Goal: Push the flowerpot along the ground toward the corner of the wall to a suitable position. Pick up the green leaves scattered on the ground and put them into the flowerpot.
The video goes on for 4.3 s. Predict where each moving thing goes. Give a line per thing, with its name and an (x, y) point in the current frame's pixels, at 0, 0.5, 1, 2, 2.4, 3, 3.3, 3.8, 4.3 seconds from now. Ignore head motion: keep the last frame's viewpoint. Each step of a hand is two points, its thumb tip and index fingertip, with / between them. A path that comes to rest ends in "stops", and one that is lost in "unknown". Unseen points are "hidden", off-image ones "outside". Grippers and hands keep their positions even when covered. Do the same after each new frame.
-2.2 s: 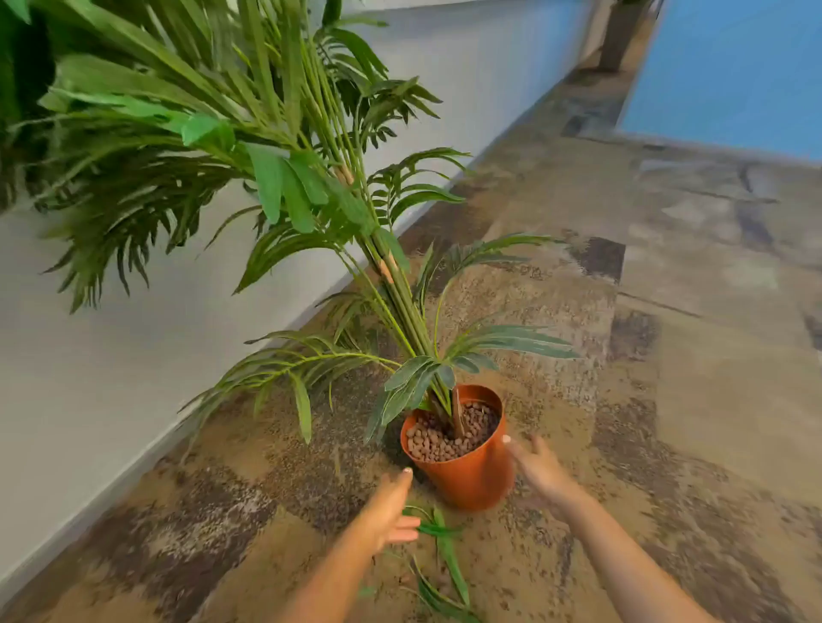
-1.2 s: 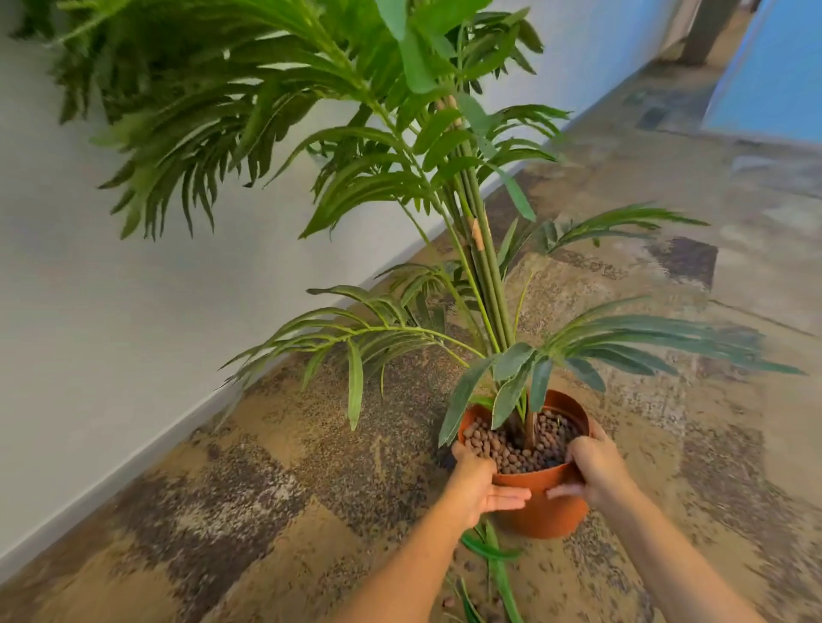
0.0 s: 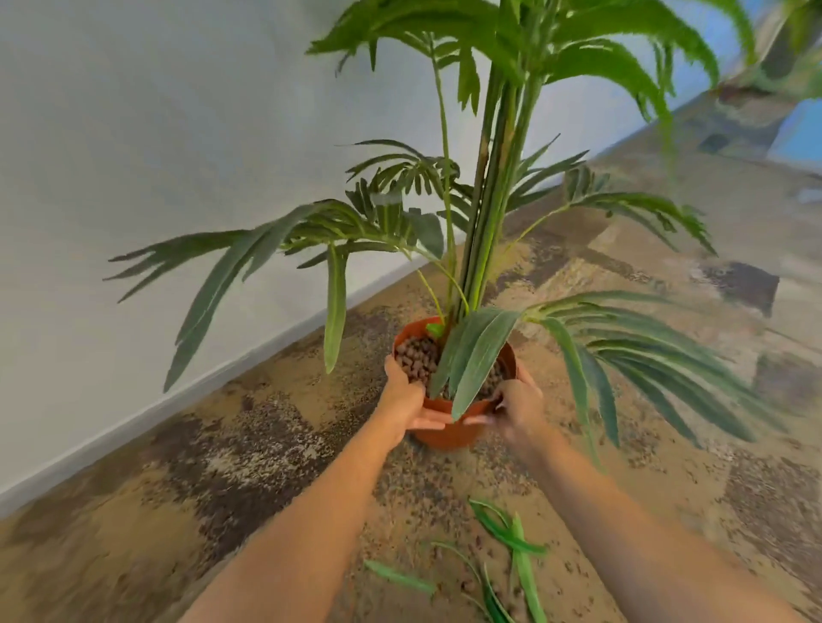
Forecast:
orange flowerpot with palm plant: (452, 383) (446, 390) (440, 397) (439, 404) stops
bunch of loose green leaves: (503, 563) (503, 563) (503, 563) (507, 593) (508, 571) (517, 555) (492, 545) (473, 538) (446, 536)

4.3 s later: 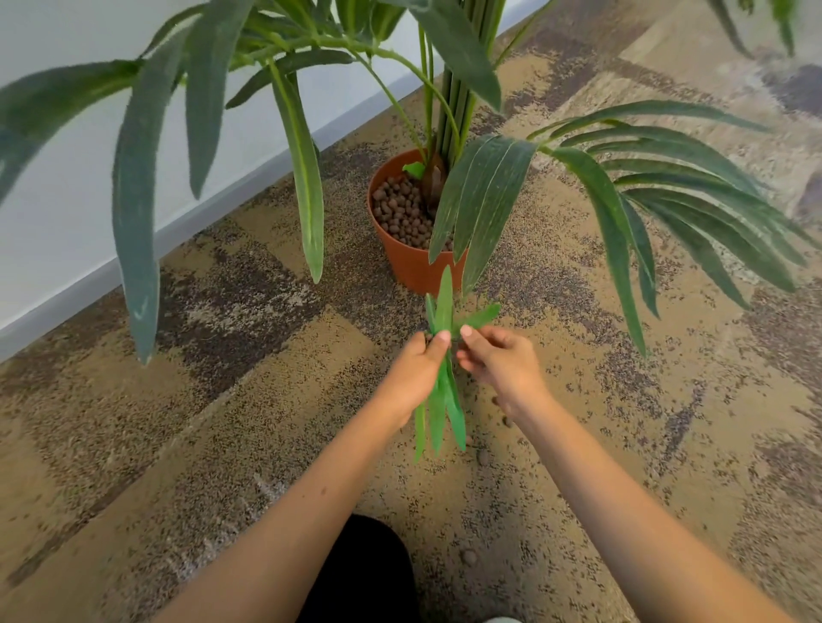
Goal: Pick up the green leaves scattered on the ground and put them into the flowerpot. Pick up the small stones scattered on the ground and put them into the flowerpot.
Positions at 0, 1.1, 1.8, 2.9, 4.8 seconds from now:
bunch of loose green leaves: (443, 362) (415, 224) (407, 213) stops
left hand: (448, 323)/(435, 322) (411, 195)/(392, 187) (438, 407)/(461, 384) (436, 368)/(450, 373) (461, 183)/(481, 187)
right hand: (463, 335)/(463, 338) (458, 413)/(467, 369) (509, 464)/(495, 415) (469, 363)/(462, 345) (483, 402)/(510, 360)

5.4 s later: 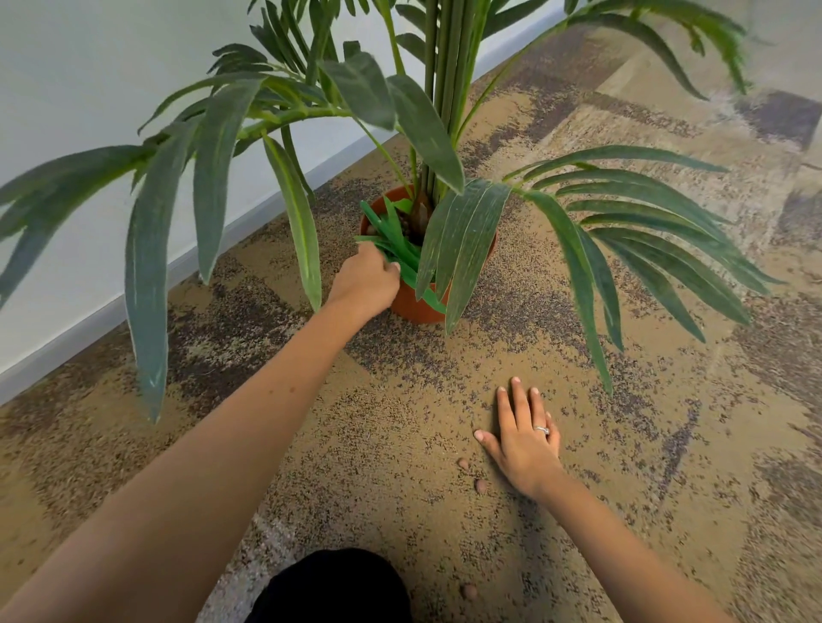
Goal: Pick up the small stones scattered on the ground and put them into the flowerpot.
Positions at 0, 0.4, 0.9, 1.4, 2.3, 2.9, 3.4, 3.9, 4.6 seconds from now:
bunch of loose green leaves: (398, 251) (395, 237) (394, 232) (396, 240) stops
small brown stone: (464, 464) (464, 464) (464, 464) (464, 464) (427, 366) hidden hidden hidden hidden
small brown stone: (482, 486) (482, 486) (482, 486) (464, 446) (427, 366) hidden hidden hidden hidden
small brown stone: (469, 591) (469, 591) (469, 591) (469, 591) (469, 591) (469, 591) (469, 591) (450, 458) (430, 324)
left hand: (396, 266)/(385, 266) (403, 261)/(405, 279) (433, 264)/(420, 287) (448, 432)/(468, 417) (438, 344)/(451, 357) (398, 212)/(394, 238) (387, 239)/(379, 236) (385, 241)/(380, 237) (451, 301)/(455, 309)
right hand: (478, 428)/(502, 386) (478, 427)/(503, 386) (478, 428)/(502, 386) (464, 488)/(470, 445) (461, 401)/(461, 379) (493, 457)/(487, 438) (502, 607)/(477, 545) outside/(443, 609) (472, 357)/(470, 341)

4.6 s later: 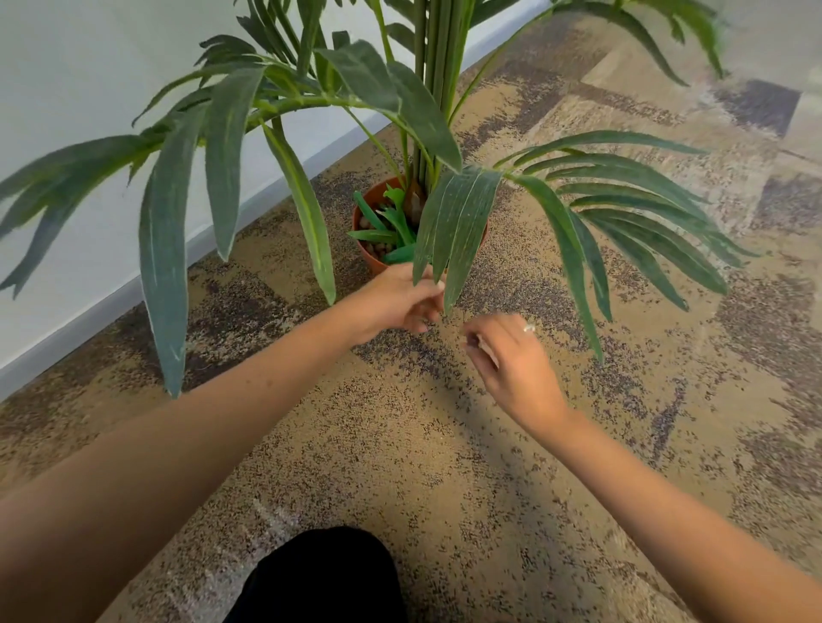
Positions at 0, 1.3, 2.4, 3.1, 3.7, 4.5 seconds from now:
small brown stone: hidden hidden hidden (617, 551) (448, 379) hidden
left hand: (446, 287)/(450, 295) (411, 383)/(435, 353) (363, 554)/(373, 472) (370, 521)/(376, 462) (448, 382)/(460, 370) (375, 232)/(378, 230)
right hand: (467, 341)/(465, 326) (466, 559)/(457, 491) (577, 576)/(607, 539) (603, 584)/(600, 565) (441, 386)/(457, 342) (509, 498)/(535, 453)

